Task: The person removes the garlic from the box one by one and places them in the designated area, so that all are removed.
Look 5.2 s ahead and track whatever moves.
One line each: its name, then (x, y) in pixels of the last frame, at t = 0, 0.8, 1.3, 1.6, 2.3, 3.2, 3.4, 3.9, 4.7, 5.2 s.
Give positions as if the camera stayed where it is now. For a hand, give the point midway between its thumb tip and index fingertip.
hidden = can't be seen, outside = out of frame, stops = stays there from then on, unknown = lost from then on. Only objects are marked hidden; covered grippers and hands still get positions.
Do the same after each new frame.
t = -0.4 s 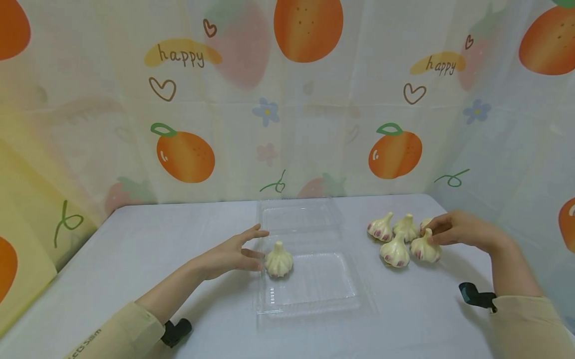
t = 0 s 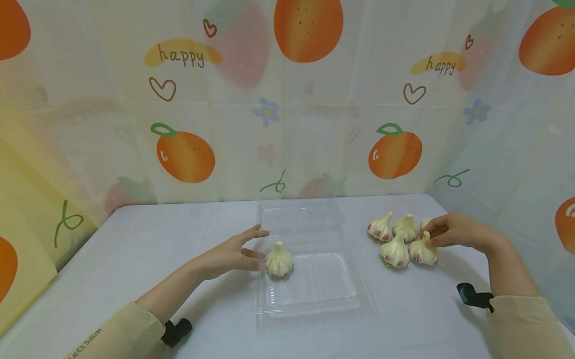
right hand: (417, 240) (414, 241) (410, 229) (406, 214) (375, 206) (324, 221) (312, 227) (295, 237) (274, 244) (273, 247)

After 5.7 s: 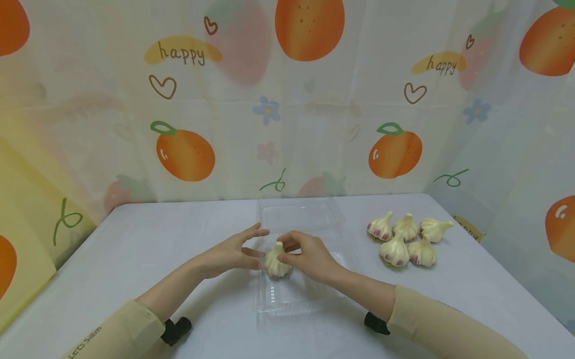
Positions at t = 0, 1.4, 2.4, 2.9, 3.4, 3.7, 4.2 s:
white garlic bulb with purple streaks: (278, 261) (280, 260) (302, 228) (324, 207) (351, 195) (373, 192) (410, 189)
right hand: (272, 249) (278, 247) (304, 216) (327, 196) (356, 184) (378, 181) (415, 181)

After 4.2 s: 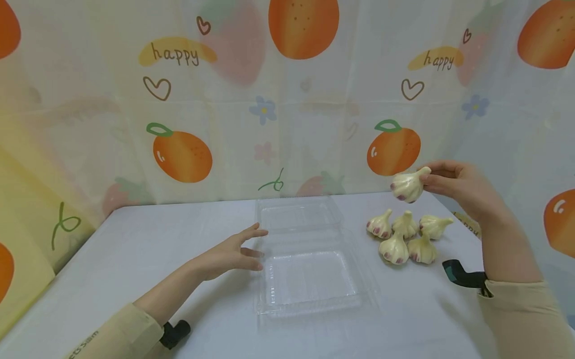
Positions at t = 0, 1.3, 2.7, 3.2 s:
white garlic bulb with purple streaks: (408, 186) (455, 225) (454, 249) (453, 251)
right hand: (413, 178) (452, 211) (449, 236) (449, 237)

